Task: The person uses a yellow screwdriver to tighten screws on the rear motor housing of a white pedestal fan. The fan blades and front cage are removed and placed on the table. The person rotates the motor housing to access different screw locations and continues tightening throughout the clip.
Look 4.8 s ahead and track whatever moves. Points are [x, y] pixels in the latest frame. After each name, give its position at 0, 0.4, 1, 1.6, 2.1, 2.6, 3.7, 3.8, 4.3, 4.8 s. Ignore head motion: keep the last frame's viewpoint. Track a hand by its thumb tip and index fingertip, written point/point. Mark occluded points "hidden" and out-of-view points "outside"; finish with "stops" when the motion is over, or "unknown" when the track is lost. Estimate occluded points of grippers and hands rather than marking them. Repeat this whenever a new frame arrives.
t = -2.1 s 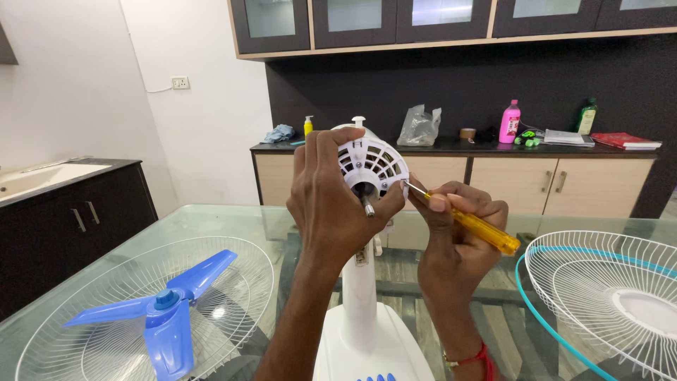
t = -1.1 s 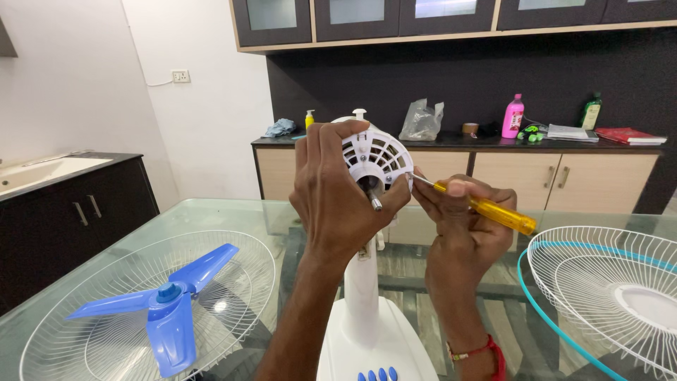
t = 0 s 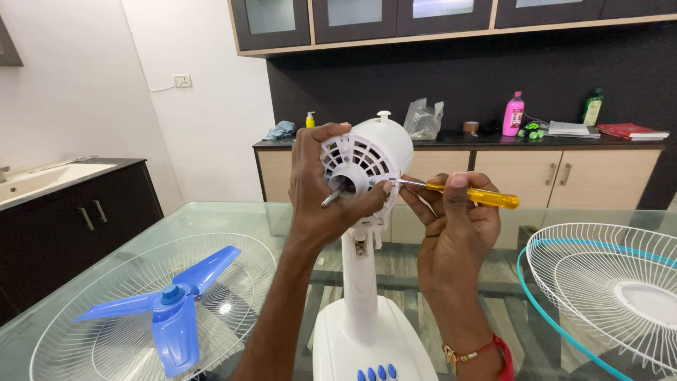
yellow screwdriver: [463, 193] [454, 189] [457, 173] [445, 171] [441, 169] [439, 162] [424, 166] [425, 167] [443, 167] [423, 167]
left hand: [387, 187]/[341, 130] [385, 189]/[342, 129] [383, 191]/[345, 128] [380, 190]/[345, 128] [378, 191]/[344, 128] [376, 192]/[341, 128] stops
right hand: [460, 181]/[459, 176] [452, 177]/[483, 177] [456, 167]/[502, 141] [460, 166]/[474, 151] [446, 166]/[482, 148] [426, 168]/[465, 147] [414, 172]/[447, 149] [413, 173]/[445, 151] [429, 170]/[478, 152] [414, 171]/[443, 153]

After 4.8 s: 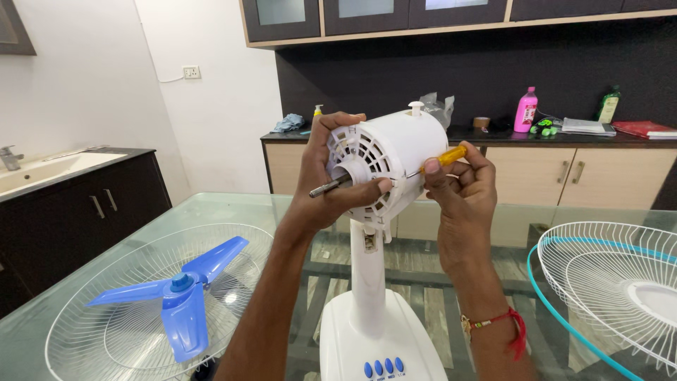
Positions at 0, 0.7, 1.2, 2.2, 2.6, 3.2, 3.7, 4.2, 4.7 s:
yellow screwdriver: [439, 161] [440, 159] [448, 169] [467, 170] [477, 167] [462, 184] [455, 188] [435, 124] [439, 144]
white fan motor housing: [387, 161] [388, 162] [387, 161] [383, 163] [377, 162] [375, 165] stops
left hand: [388, 185]/[359, 119] [387, 187]/[358, 121] [387, 187]/[355, 119] [394, 186]/[360, 123] [407, 178]/[365, 122] [373, 205]/[355, 119] [356, 144]/[359, 136] [366, 141]/[366, 128] [368, 135]/[375, 127]
right hand: [431, 164]/[460, 147] [432, 164]/[459, 144] [437, 170]/[475, 160] [465, 165]/[493, 162] [452, 168]/[521, 149] [432, 176]/[465, 169] [422, 184]/[453, 174] [398, 128]/[454, 89] [404, 144]/[450, 128]

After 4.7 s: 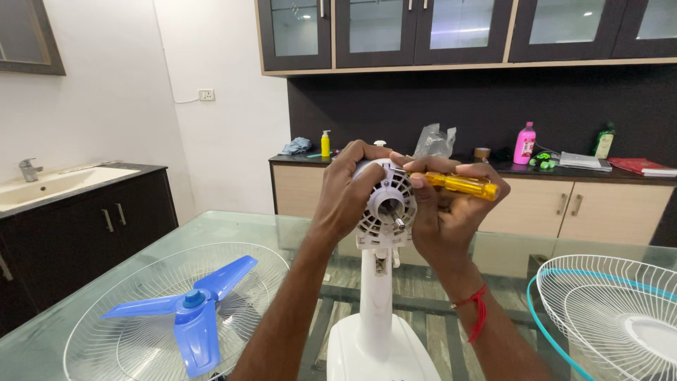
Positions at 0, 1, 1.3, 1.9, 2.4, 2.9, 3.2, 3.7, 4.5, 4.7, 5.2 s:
yellow screwdriver: [445, 182] [435, 191] [445, 180] [446, 178] [452, 177] [449, 179] [444, 181] [454, 148] [396, 118] [392, 121] [388, 134]
left hand: [380, 170]/[386, 162] [381, 172]/[383, 163] [381, 172]/[385, 163] [383, 172]/[385, 164] [385, 172]/[386, 164] [381, 172]/[385, 163] [382, 173]/[385, 162] [382, 172]/[385, 162] [381, 174]/[354, 130] [381, 173]/[354, 129] [379, 176]/[347, 127]
right hand: [414, 181]/[455, 168] [403, 186]/[412, 181] [411, 177]/[448, 170] [410, 175]/[447, 167] [422, 173]/[459, 162] [415, 172]/[456, 167] [408, 177]/[446, 174] [441, 144]/[469, 125] [389, 118]/[412, 87] [385, 121]/[399, 93] [375, 127]/[377, 124]

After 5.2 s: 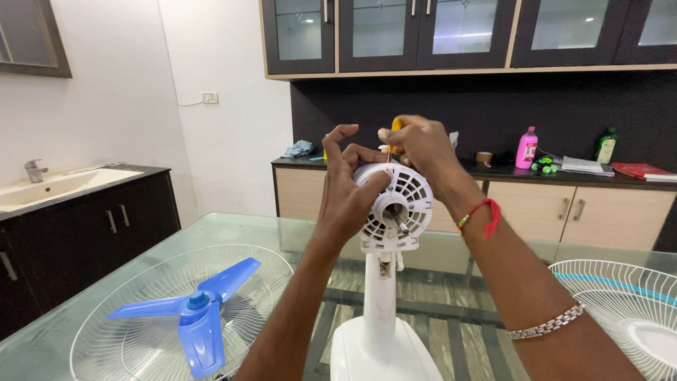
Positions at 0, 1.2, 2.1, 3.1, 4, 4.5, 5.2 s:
yellow screwdriver: [394, 138] [387, 145] [384, 131] [386, 146] [422, 110] [456, 155] [474, 227]
left hand: [385, 179]/[353, 130] [385, 180]/[355, 130] [385, 179]/[362, 132] [387, 179]/[365, 133] [387, 173]/[375, 148] [389, 180]/[384, 164] [370, 223]/[355, 190]
right hand: [381, 130]/[382, 128] [384, 143]/[380, 157] [377, 129]/[386, 104] [382, 140]/[383, 153] [422, 99]/[442, 73] [455, 145]/[496, 148] [463, 221]/[494, 222]

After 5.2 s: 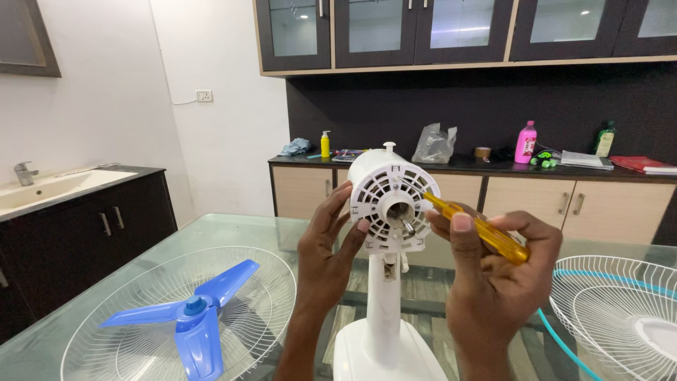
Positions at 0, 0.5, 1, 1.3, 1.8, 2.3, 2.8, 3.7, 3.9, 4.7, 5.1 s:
yellow screwdriver: [474, 224] [417, 257] [412, 255] [409, 251] [412, 253] [414, 251] [419, 247] [432, 242] [431, 243] [424, 246] [409, 251]
white fan motor housing: [394, 198] [393, 198] [385, 198] [385, 198] [384, 198] [385, 198] [385, 198] [378, 198] [378, 197] [379, 196] [390, 196]
left hand: [368, 222]/[352, 188] [368, 226]/[352, 194] [369, 231]/[350, 200] [367, 229]/[350, 200] [365, 229]/[350, 200] [362, 230]/[351, 209] [363, 231]/[354, 211] [364, 231]/[356, 213] [364, 231]/[357, 213] [361, 230]/[357, 214] [359, 228]/[351, 210]
right hand: [463, 219]/[495, 219] [397, 253]/[423, 241] [393, 249]/[407, 239] [392, 248]/[405, 237] [391, 248]/[411, 241] [393, 247]/[411, 238] [397, 242]/[411, 229] [413, 234]/[419, 230] [409, 232]/[417, 229] [400, 237]/[413, 231] [386, 248]/[401, 240]

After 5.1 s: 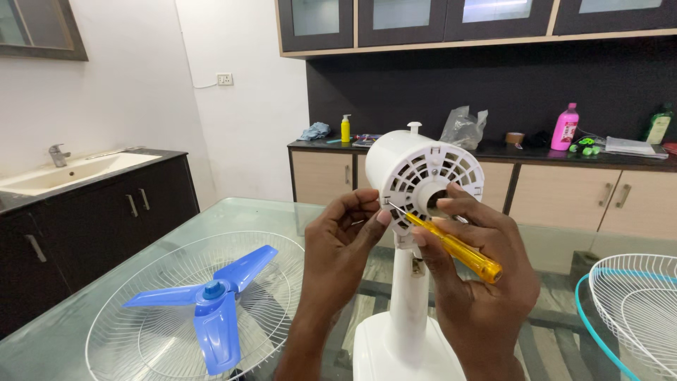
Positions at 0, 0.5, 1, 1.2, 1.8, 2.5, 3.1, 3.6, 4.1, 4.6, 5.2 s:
yellow screwdriver: [446, 241] [424, 252] [299, 205] [304, 207] [312, 200] [332, 207] [341, 201] [347, 190] stops
white fan motor housing: [424, 180] [417, 182] [417, 182] [419, 184] [416, 181] [410, 184] [401, 184] stops
left hand: [387, 215]/[378, 195] [404, 255]/[399, 226] [320, 211]/[287, 183] [321, 208]/[274, 178] [318, 200]/[292, 190] [334, 207]/[305, 184] [339, 202]/[321, 179] [343, 192]/[321, 169] [344, 188]/[316, 164] [340, 189]/[326, 172] [344, 189]/[328, 171]
right hand: [420, 238]/[437, 229] [396, 250]/[413, 239] [406, 237]/[458, 178] [422, 223]/[464, 176] [398, 219]/[468, 144] [398, 212]/[427, 150] [396, 215]/[421, 151] stops

